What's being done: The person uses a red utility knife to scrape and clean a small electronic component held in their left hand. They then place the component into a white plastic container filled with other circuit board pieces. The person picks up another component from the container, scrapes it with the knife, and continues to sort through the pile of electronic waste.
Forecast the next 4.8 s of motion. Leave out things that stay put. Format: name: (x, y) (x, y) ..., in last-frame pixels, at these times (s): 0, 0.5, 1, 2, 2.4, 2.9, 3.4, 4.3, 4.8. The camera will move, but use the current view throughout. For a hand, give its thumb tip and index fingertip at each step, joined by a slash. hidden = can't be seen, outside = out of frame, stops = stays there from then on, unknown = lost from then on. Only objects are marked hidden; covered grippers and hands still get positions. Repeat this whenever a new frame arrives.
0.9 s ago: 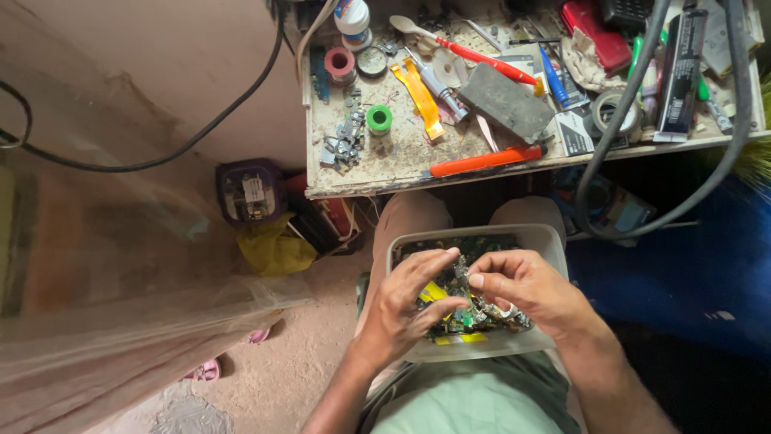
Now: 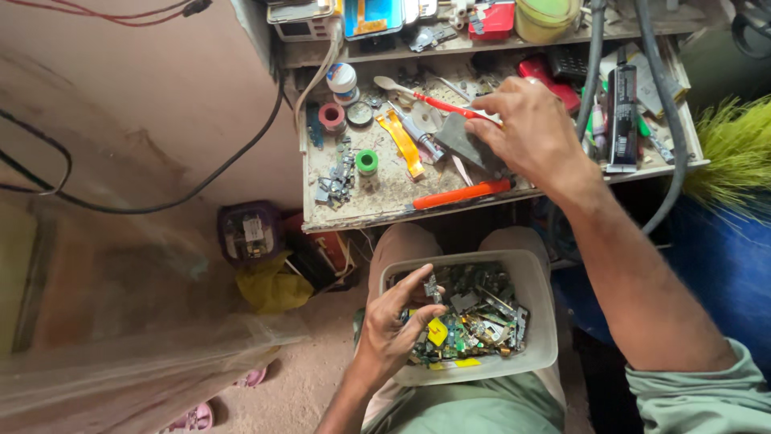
red and white toothbrush: (446, 107) (446, 107) (448, 110) (510, 298) (507, 311) stops
small circuit board piece: (431, 287) (445, 266) (444, 268) (447, 276) (449, 280) (449, 284) (446, 283) stops
left hand: (439, 309)/(429, 266) (450, 285)/(444, 242) (447, 289)/(443, 247) (445, 301)/(451, 259) (441, 304)/(452, 264) stops
right hand: (473, 121)/(478, 105) (465, 112)/(471, 106) (471, 118)/(463, 97) (525, 298)/(512, 291) (521, 306)/(509, 305) (522, 311)/(509, 308) (522, 314)/(508, 313) (523, 314)/(508, 327) (517, 318)/(503, 322)

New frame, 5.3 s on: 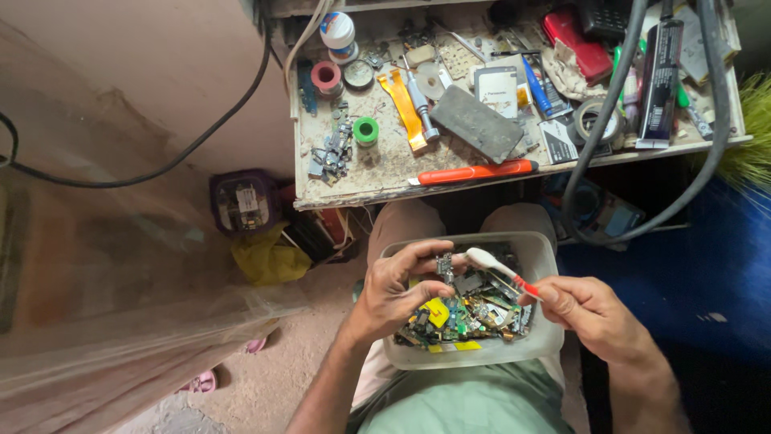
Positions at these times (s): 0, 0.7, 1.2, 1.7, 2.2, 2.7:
red and white toothbrush: (529, 289) (517, 275) (481, 272) (508, 274) (528, 278) (508, 294)
left hand: (447, 288)/(447, 246) (449, 285)/(444, 246) (447, 281)/(446, 251) (428, 269)/(428, 262) (429, 277)/(436, 275) (435, 289)/(445, 284)
right hand: (543, 295)/(520, 307) (505, 291)/(496, 292) (461, 282)/(461, 279) (503, 289)/(497, 277) (520, 290)/(516, 269) (509, 306)/(503, 289)

